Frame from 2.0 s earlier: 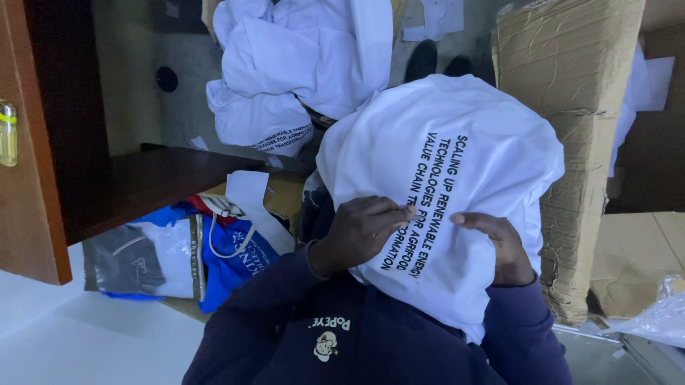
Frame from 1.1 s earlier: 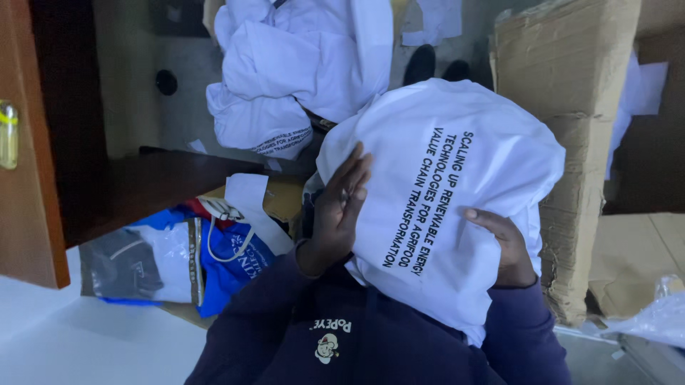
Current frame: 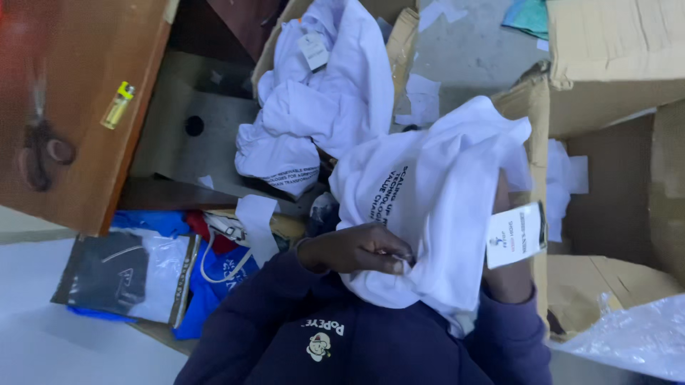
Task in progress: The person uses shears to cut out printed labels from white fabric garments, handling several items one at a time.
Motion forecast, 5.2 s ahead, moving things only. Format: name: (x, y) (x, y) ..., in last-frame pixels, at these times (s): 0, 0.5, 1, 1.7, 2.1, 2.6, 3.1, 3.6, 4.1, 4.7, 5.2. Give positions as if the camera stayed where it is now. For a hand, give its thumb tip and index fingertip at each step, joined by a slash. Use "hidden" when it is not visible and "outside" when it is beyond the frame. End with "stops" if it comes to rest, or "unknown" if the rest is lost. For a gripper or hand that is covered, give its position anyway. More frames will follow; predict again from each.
white shirt with black lettering: (428, 209) (421, 213) (408, 211) (424, 215) (426, 192) (437, 204) (434, 200) (438, 216) (458, 214) (447, 212) (461, 189)
pink thread snips: hidden hidden hidden hidden hidden hidden hidden hidden hidden (392, 187) (406, 245)
left hand: (404, 269)/(419, 273) (404, 227)/(414, 232) (379, 198)/(390, 194) (389, 206)/(392, 194) (411, 187)/(431, 172) (412, 159)/(406, 172) (414, 149)/(406, 156) (368, 117)/(373, 118) (393, 176)/(394, 184) (410, 181)/(400, 165) (429, 259)/(412, 271)
right hand: (472, 204)/(465, 185) (432, 192)/(432, 183) (473, 199)/(475, 203) (505, 206)/(505, 233) (446, 259)/(453, 222) (462, 252)/(450, 248) (429, 228)/(432, 213) (521, 204)/(517, 201) (595, 214)/(575, 196) (524, 200)/(522, 162) (552, 118)/(542, 123)

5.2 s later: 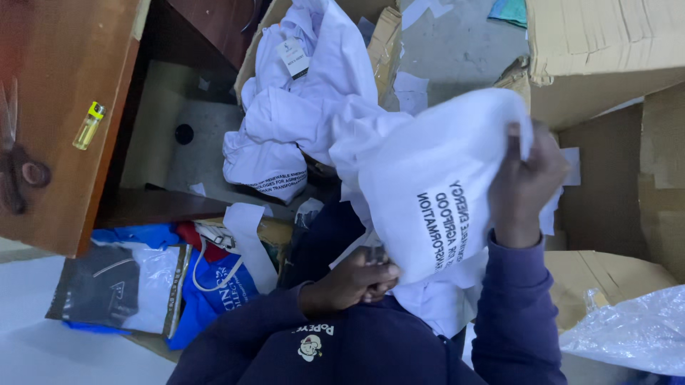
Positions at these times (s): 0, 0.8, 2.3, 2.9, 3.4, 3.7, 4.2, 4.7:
white shirt with black lettering: (428, 198) (436, 208) (411, 193) (399, 208) (394, 198) (389, 195) (402, 200) (408, 202)
pink thread snips: (376, 257) hidden hidden (297, 221) (330, 275) (350, 309) (338, 253) (345, 284)
left hand: (399, 271)/(383, 282) (432, 113)/(416, 107) (425, 232)/(432, 213) (330, 231)/(332, 200) (350, 268)/(341, 275) (351, 287)/(346, 293) (353, 247)/(363, 232) (355, 263)/(359, 250)
right hand: (514, 124)/(507, 128) (491, 259)/(500, 249) (395, 230)/(394, 226) (412, 237)/(408, 232) (420, 223)/(411, 211) (438, 200)/(415, 199) (466, 218)/(471, 194) (549, 126)/(535, 131)

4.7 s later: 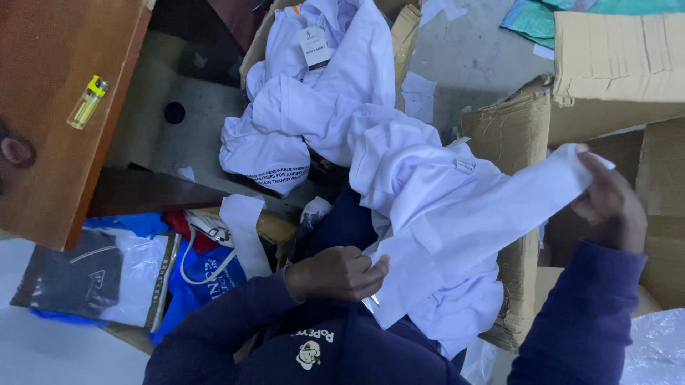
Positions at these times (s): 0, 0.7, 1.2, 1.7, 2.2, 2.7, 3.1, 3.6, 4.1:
white shirt with black lettering: (433, 214) (425, 209) (424, 205) (427, 198) (431, 211) (433, 215) (424, 211) (434, 211) (439, 214)
large dark-handled shears: (13, 148) (13, 148) (13, 148) (13, 148) outside (275, 312) (290, 330) (331, 296) (350, 288)
pink thread snips: (372, 298) hidden hidden (37, 176) (38, 195) stops
left hand: (381, 276)/(386, 262) (378, 272)/(389, 265) (364, 292)/(378, 267) (78, 161)/(38, 149) (28, 137)/(20, 127) (260, 340)/(271, 315) (254, 348)/(259, 355) (293, 319)/(284, 322) (324, 306)/(314, 312)
right hand: (580, 148)/(562, 151) (571, 184)/(533, 164) (422, 266)/(427, 250) (418, 265)/(432, 233) (410, 281)/(414, 257) (421, 303)/(434, 254) (428, 306)/(433, 261) (423, 316)/(432, 324) (421, 323)/(426, 307)

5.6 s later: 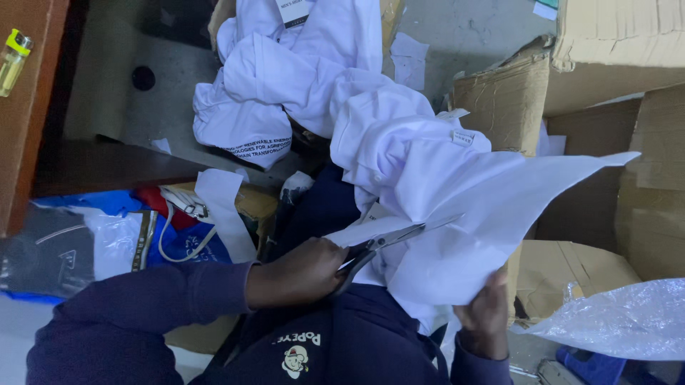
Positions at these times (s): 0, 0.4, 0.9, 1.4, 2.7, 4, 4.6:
white shirt with black lettering: (428, 192) (425, 191) (422, 191) (423, 190) (414, 192) hidden (405, 172)
large dark-handled shears: (377, 244) (381, 238) (394, 255) (393, 256) (404, 256) (431, 230) (466, 213)
left hand: (342, 273)/(337, 269) (343, 268)/(331, 272) (370, 274)/(372, 275) (357, 295)/(347, 289) (359, 284)/(354, 278) (396, 258)/(381, 256) (440, 240)/(424, 238)
right hand: (503, 274)/(479, 239) (509, 248)/(473, 233) (454, 273)/(459, 260) (438, 287)/(442, 271) (418, 306)/(425, 286) unknown

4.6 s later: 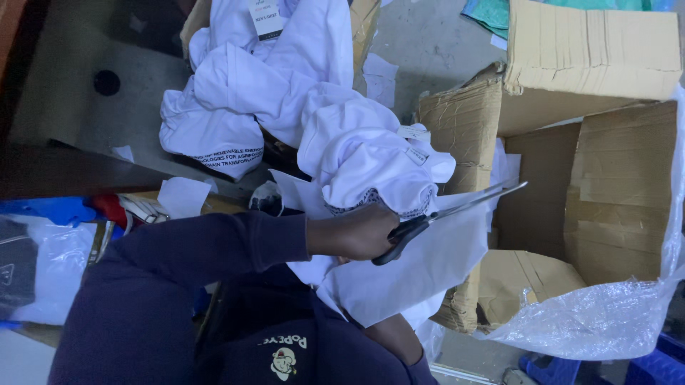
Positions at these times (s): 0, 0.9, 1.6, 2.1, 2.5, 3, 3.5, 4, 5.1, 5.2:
white shirt with black lettering: (375, 182) (372, 198) (346, 210) (364, 213) (371, 194) (370, 198) (370, 179) (381, 197) (379, 218) (378, 216)
large dark-handled shears: (428, 219) (142, 161) (282, 160) (312, 171) (328, 257) (323, 264) (361, 238) (353, 157) (401, 186) (372, 168)
long white backing strip: (417, 267) (168, 172) (163, 220) stops
small white backing offcut: hidden hidden hidden hidden hidden hidden (428, 240) (472, 237) hidden hidden
left hand: (404, 246)/(390, 245) (142, 199)/(123, 202) (294, 194)/(289, 169) (323, 230)/(321, 213) (294, 296)/(294, 282) (293, 301)/(292, 293) (347, 270)/(338, 258) (352, 201)/(346, 197) (375, 207)/(369, 193) (365, 213)/(360, 188)
right hand: outside/(362, 361) (419, 246)/(422, 236) (401, 182)/(416, 170) (296, 259)/(348, 194) (438, 229)/(430, 211) (429, 230)/(427, 202) (403, 243)/(390, 213) (444, 238)/(441, 218) (429, 182)/(436, 168) (425, 197)/(434, 186)

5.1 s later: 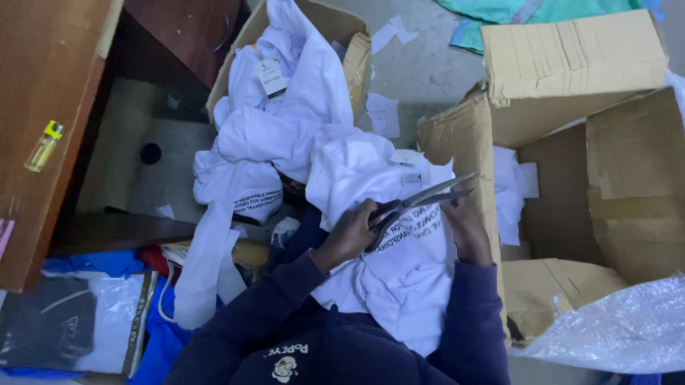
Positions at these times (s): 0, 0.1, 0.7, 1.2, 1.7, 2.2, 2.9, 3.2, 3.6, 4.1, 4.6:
white shirt with black lettering: (391, 235) (390, 233) (371, 206) (380, 239) (384, 229) (380, 229) (385, 217) (381, 216) (389, 212) (383, 205) (386, 212)
large dark-handled shears: (407, 203) (378, 191) (381, 269) (296, 162) (300, 194) (287, 215) (342, 209) (351, 283) (369, 259) (371, 248) (343, 266)
small white backing offcut: hidden hidden hidden hidden hidden hidden hidden hidden hidden (443, 246) (433, 235)
left hand: (385, 225)/(378, 213) (377, 233)/(371, 211) (418, 288)/(430, 265) (348, 205)/(346, 177) (346, 249)/(350, 199) (331, 240)/(327, 233) (359, 252)/(351, 233) (331, 313)/(329, 303) (349, 299)/(346, 286) (351, 276)/(345, 266) (304, 281)/(309, 259)
right hand: (435, 196)/(441, 184) (434, 211)/(443, 201) (414, 203)/(413, 177) (434, 259)/(441, 182) (542, 206)/(541, 215) (412, 159)/(410, 153) (342, 260)/(359, 219) (446, 219)/(439, 209) (414, 244)/(427, 235) (421, 250)/(417, 242) (437, 271)/(417, 247)

